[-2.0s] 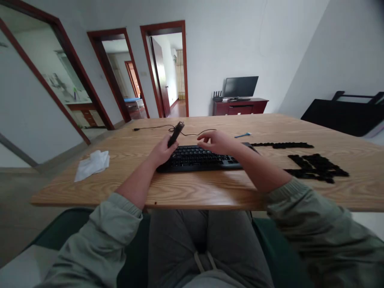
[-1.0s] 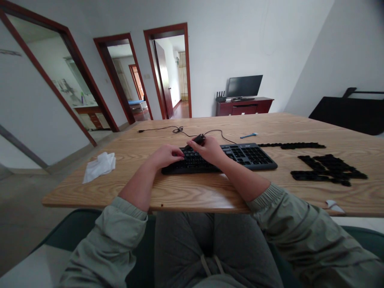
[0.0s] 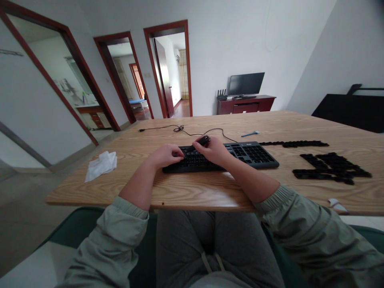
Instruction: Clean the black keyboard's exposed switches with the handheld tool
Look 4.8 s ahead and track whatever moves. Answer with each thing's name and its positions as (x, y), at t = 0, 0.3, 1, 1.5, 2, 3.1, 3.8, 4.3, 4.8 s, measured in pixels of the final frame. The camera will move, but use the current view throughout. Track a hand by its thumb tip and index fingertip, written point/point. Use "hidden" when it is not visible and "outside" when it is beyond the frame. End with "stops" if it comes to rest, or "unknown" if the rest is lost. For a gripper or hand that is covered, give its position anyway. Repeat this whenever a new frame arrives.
black handheld cleaning tool: (202, 142) (202, 141) (199, 143) (201, 143) (196, 139) (201, 142) (199, 143) (194, 145) (178, 135)
left hand: (182, 159)/(184, 159) (184, 159)/(184, 160) (182, 159)/(183, 159) (182, 158)/(184, 158) (181, 158)/(183, 158) (182, 158)/(186, 159) (181, 154)/(184, 153) (190, 155)/(190, 145) (186, 147)/(182, 146)
right hand: (193, 144)/(194, 148) (193, 143)/(198, 150) (190, 145)/(192, 151) (193, 143)/(196, 150) (187, 139)/(194, 148) (195, 142)/(197, 150) (192, 149)/(191, 146) (190, 151)/(187, 144) (193, 154)/(191, 155)

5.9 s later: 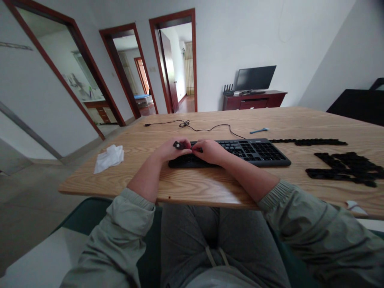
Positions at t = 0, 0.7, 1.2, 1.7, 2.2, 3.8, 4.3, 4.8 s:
black handheld cleaning tool: (179, 146) (183, 150) (188, 152) (181, 157) (186, 156) (200, 144) (199, 139) (197, 137)
left hand: (191, 151)/(190, 150) (184, 153)/(188, 153) (182, 152)/(188, 155) (187, 152)/(188, 157) (182, 150)/(187, 154) (193, 150)/(197, 141) (192, 149)/(192, 140) (193, 148)/(191, 147)
right hand: (192, 152)/(192, 153) (197, 151)/(195, 152) (200, 150)/(197, 152) (200, 150)/(196, 151) (200, 152)/(196, 151) (197, 146)/(190, 143) (197, 140)/(194, 142) (195, 135)/(201, 144)

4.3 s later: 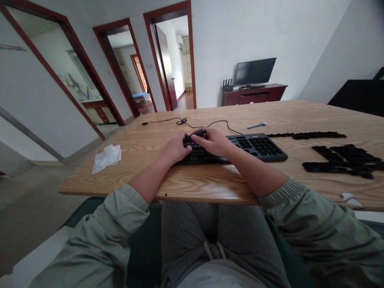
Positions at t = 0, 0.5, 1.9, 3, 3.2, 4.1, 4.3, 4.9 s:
black handheld cleaning tool: (195, 137) (193, 134) (191, 137) (184, 132) (174, 127) (157, 121) (155, 120) (161, 122)
left hand: (189, 146)/(189, 138) (189, 146)/(188, 144) (187, 143)/(185, 143) (188, 137)/(186, 144) (183, 132)/(181, 143) (167, 124)/(166, 133) (167, 124)/(166, 132) (171, 126)/(168, 134)
right hand: (192, 137)/(190, 140) (190, 133)/(197, 141) (195, 145)/(191, 145) (194, 156)/(186, 150) (194, 156)/(184, 146) (212, 142)/(210, 140) (261, 132)/(265, 130) (293, 145)/(289, 145)

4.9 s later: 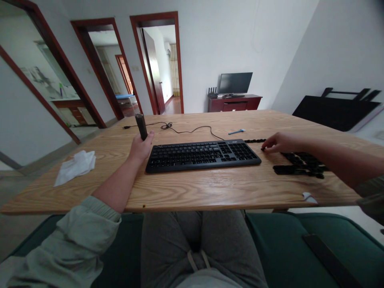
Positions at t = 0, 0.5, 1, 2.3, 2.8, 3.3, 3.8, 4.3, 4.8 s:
black handheld cleaning tool: (142, 127) (143, 128) (155, 132) (179, 139) (179, 138) (182, 139) (181, 144) (173, 150) (180, 141)
left hand: (153, 132)/(150, 140) (154, 133)/(150, 141) (161, 143)/(155, 144) (171, 156)/(173, 149) (168, 154)/(169, 151) (171, 161)/(171, 156) (168, 157)/(170, 155) (166, 163)/(169, 162) (163, 160)/(162, 158)
right hand: (265, 150)/(262, 150) (267, 142)/(265, 143) (252, 140)/(255, 141) (171, 139)/(174, 141) (170, 137)/(176, 143) (170, 140)/(175, 144) (164, 148)/(169, 150) (163, 158)/(163, 155) (165, 143)/(175, 153)

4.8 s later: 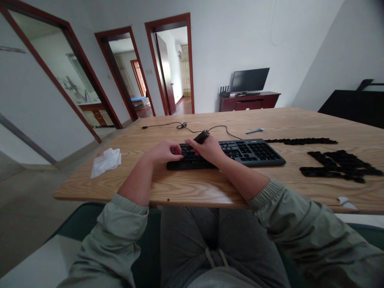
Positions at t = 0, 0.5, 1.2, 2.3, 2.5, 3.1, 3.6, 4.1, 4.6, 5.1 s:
right hand: (185, 141)/(194, 151) (186, 140)/(194, 150) (185, 145)/(191, 152) (185, 145)/(192, 154) (184, 147)/(188, 152) (189, 148)/(191, 151) (190, 145)/(193, 149) (190, 149)/(193, 151) (187, 145)/(197, 154) (185, 145)/(194, 153)

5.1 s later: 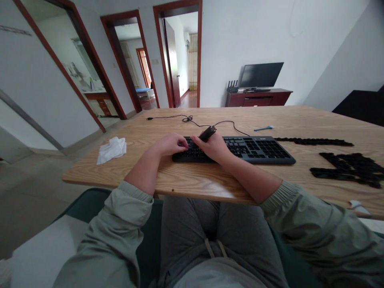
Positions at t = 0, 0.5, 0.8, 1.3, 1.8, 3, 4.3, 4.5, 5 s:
black handheld cleaning tool: (206, 134) (203, 129) (203, 140) (205, 137) (197, 128) (188, 122) (161, 114) (149, 111) (149, 111)
left hand: (186, 150)/(187, 150) (186, 149)/(188, 150) (187, 150)/(187, 151) (194, 149)/(193, 139) (194, 143)/(192, 142) (191, 127)/(190, 126) (170, 117)/(168, 115) (159, 114)/(155, 113) (160, 113)/(155, 113)
right hand: (191, 138)/(200, 147) (191, 132)/(198, 142) (192, 144)/(194, 146) (197, 145)/(195, 143) (194, 139)/(194, 134) (195, 152)/(188, 147) (193, 148)/(188, 133) (190, 149)/(188, 145) (253, 132)/(256, 128)

